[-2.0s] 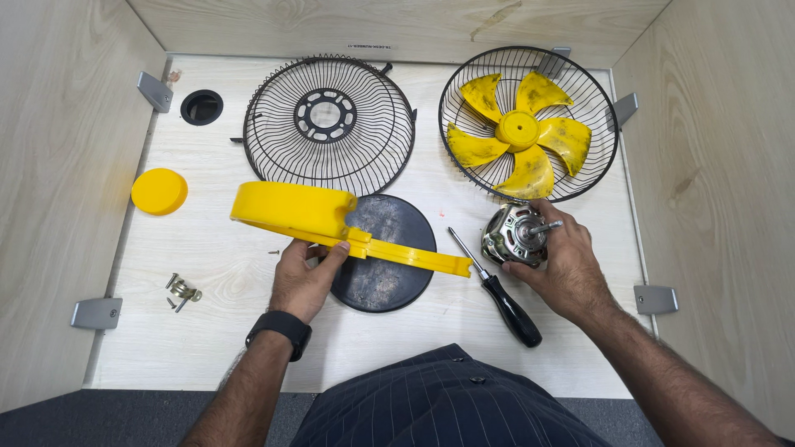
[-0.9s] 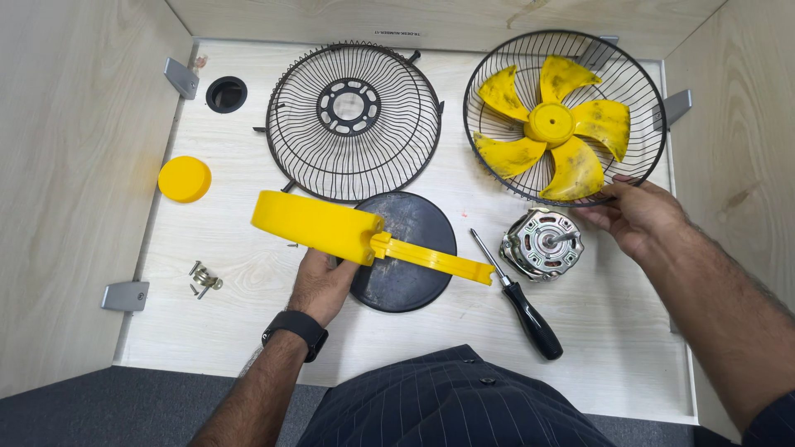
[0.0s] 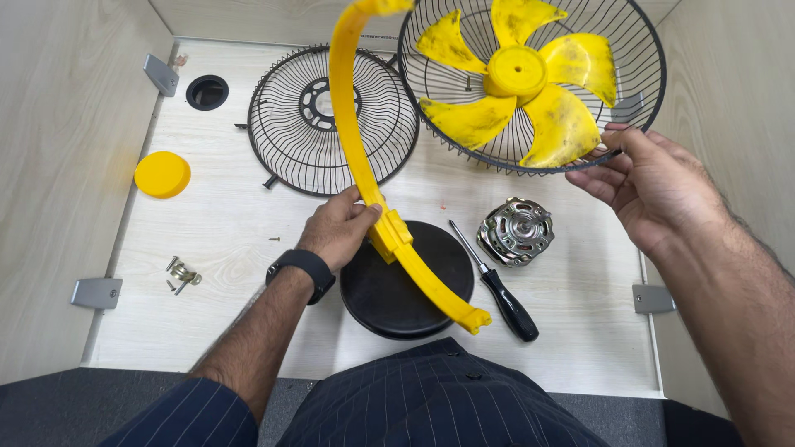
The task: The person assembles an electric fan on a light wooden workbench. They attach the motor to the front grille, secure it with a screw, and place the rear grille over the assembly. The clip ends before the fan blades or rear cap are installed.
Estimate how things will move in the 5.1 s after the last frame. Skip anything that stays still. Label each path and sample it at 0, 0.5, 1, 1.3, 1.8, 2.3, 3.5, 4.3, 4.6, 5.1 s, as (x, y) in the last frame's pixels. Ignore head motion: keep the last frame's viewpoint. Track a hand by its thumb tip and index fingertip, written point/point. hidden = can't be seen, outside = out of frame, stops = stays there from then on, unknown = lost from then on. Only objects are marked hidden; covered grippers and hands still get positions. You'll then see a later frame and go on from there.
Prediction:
yellow fan stand with round black base: (391, 238) (409, 266) (428, 267) (424, 269) (423, 270) (423, 270) (388, 267) (342, 222) (317, 233) (326, 238)
silver fan motor: (515, 232) (515, 232) (515, 232) (515, 232) (515, 232) (515, 232) (515, 232) (546, 237) stops
wire grille with yellow fan blades: (522, 72) (508, 71) (473, 98) (472, 132) (446, 135) (561, 103) (568, 124) stops
left hand: (373, 209)/(367, 195) (398, 232)/(396, 228) (418, 230)/(410, 226) (413, 231)/(409, 233) (412, 227)/(410, 231) (421, 245)/(404, 217) (386, 245)/(372, 207) (330, 215)/(284, 173) (298, 226)/(262, 186) (313, 229)/(299, 208)
right hand: (615, 137)/(605, 135) (614, 141)/(608, 136) (581, 162)/(572, 150) (590, 182)/(571, 170) (565, 192)/(545, 186) (643, 172)/(632, 182) (513, 285)/(571, 222) (520, 269)/(568, 213) stops

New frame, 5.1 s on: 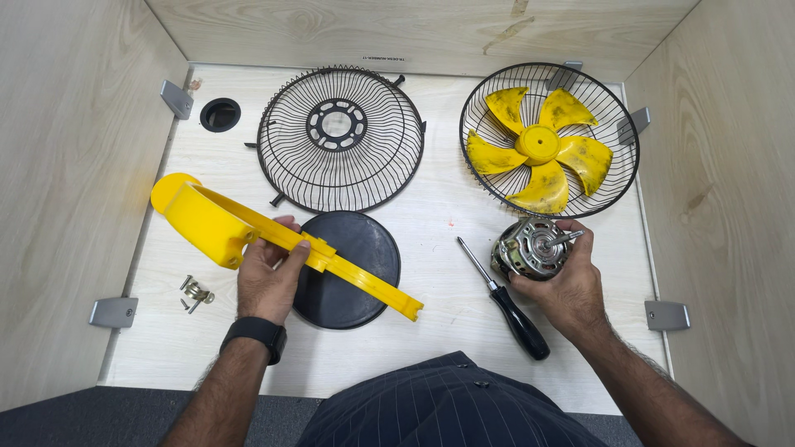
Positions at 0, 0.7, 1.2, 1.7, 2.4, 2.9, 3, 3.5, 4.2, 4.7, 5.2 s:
yellow fan stand with round black base: (318, 253) (218, 190) (207, 199) (226, 154) (243, 131) (233, 137) (231, 140) (234, 148) stops
silver fan motor: (532, 250) (526, 250) (516, 242) (501, 244) (504, 235) (502, 231) (503, 232) (504, 237) (514, 245) (514, 244) (490, 230)
black wire grille with slotted centre ring: (339, 137) (339, 137) (339, 137) (339, 137) (390, 141) (388, 142) (388, 142) (393, 140) (385, 111) (374, 80) (378, 56)
left hand: (304, 244)/(291, 223) (167, 187)/(152, 181) (187, 211)/(155, 223) (213, 165)/(182, 169) (222, 144)/(200, 148) (223, 154)/(190, 154) (228, 157)/(174, 167) (362, 156)/(305, 182) (316, 98)/(321, 119) (275, 54)/(277, 70) outside
right hand: (515, 277)/(560, 226) (509, 278)/(550, 227) (496, 271)/(537, 218) (483, 274)/(521, 220) (485, 271)/(524, 216) (484, 267)/(522, 214) (484, 271)/(524, 216) (483, 272)/(524, 221) (493, 281)/(532, 229) (491, 281)/(534, 226) (471, 270)/(507, 209)

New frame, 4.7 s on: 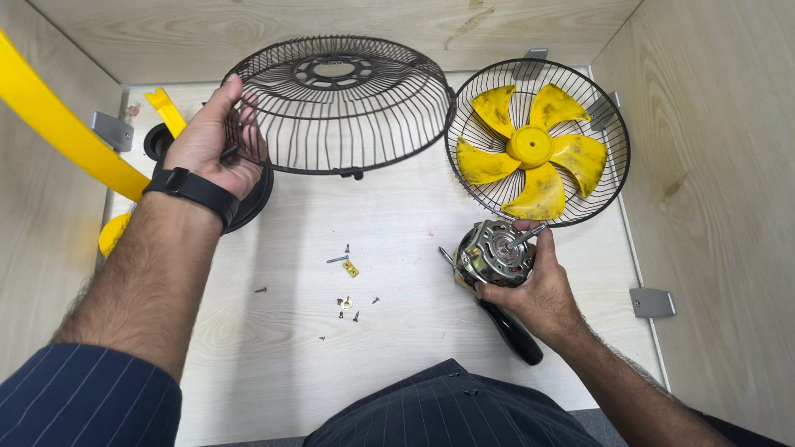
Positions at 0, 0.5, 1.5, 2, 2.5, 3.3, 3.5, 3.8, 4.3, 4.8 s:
silver fan motor: (494, 255) (468, 243) (382, 272) (413, 250) (431, 248) stops
black wire grille with slotted centre ring: (338, 97) (332, 85) (345, 144) (389, 197) (424, 216) (445, 231) stops
left hand: (234, 77)/(238, 93) (225, 0)/(221, 9) (353, 246)/(329, 214) (382, 291)/(397, 269) (396, 318)/(424, 303) (408, 319)/(428, 314) (402, 323)/(420, 314) (392, 331)/(398, 276) (445, 294)/(435, 236) (455, 311)/(444, 246)
right hand: (478, 286)/(515, 227) (456, 278)/(486, 213) (385, 299)/(407, 226) (411, 284)/(427, 217) (534, 226)/(503, 229) (538, 268)/(525, 241) (537, 274)/(524, 247) (533, 274)/(523, 247) (536, 272)/(523, 244) (525, 272)/(518, 246)

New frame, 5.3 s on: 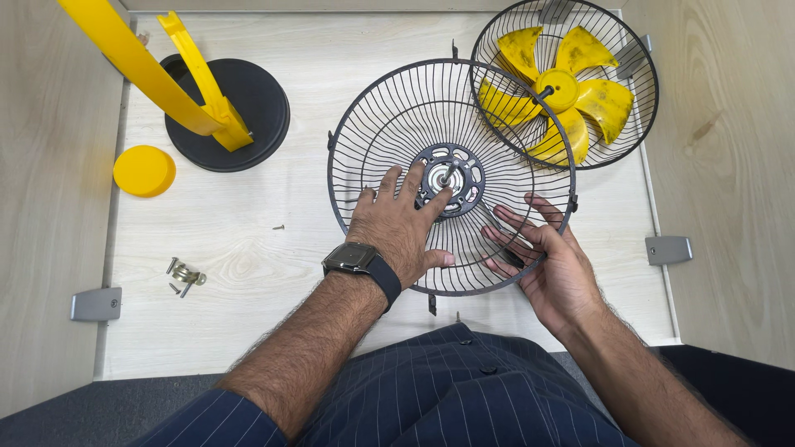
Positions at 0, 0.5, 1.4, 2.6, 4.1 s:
small metal screw: (280, 227) (280, 227) (280, 227) (274, 231) (432, 154)
left hand: (453, 264)/(447, 194) (451, 264)/(448, 198) (448, 261)/(447, 198) (275, 234)/(267, 236) (451, 249)/(429, 178)
right hand: (530, 230)/(528, 199) (526, 231)/(528, 201) (536, 216)/(531, 210) (553, 177)/(570, 160) (441, 156)/(448, 151)

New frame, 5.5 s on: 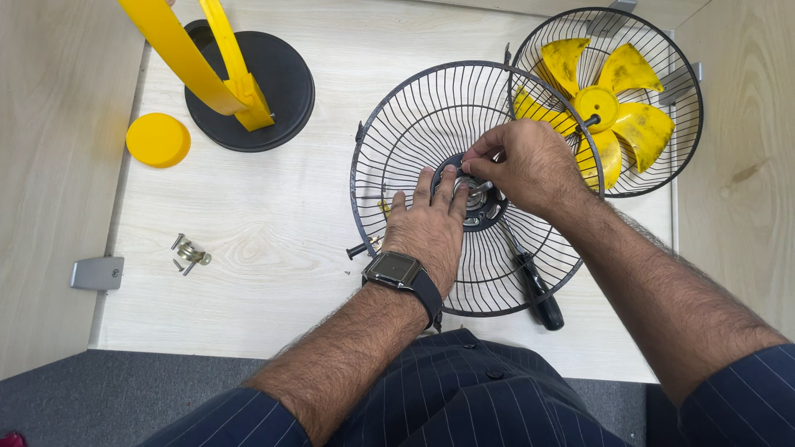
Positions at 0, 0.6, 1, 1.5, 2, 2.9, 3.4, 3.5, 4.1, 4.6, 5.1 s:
small metal screw: (463, 165) (465, 166) (466, 168) (465, 169) (471, 163) (481, 160) (486, 160) hidden hidden hidden hidden
left hand: (433, 261)/(460, 188) (447, 253)/(461, 186) (440, 261)/(459, 186) (445, 252)/(463, 183) (485, 224)/(439, 139) (481, 233)/(450, 139) (488, 211)/(469, 168) (481, 205)/(469, 181) (481, 199)/(462, 191) (478, 201)/(464, 188) (477, 198)/(465, 184)
right hand: (472, 168)/(481, 163) (474, 172)/(483, 167) (475, 174)/(484, 170) (474, 172)/(486, 171) (480, 166)/(487, 168) (487, 162)/(495, 162) (492, 160)/(502, 157) (497, 162)/(506, 155) (504, 175)/(512, 166) (496, 174)/(503, 164) (494, 174)/(504, 141)

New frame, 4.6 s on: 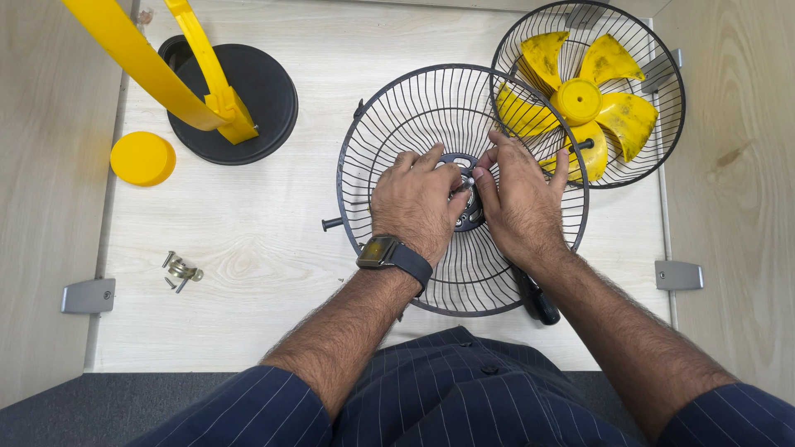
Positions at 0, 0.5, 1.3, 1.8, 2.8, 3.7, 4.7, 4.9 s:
right hand: (482, 173)/(489, 163) (479, 173)/(487, 141) (482, 179)/(486, 168) (470, 177)/(478, 170) (458, 177)/(475, 163) (455, 171)/(463, 161) (453, 172)/(464, 167) (460, 174)/(470, 166)

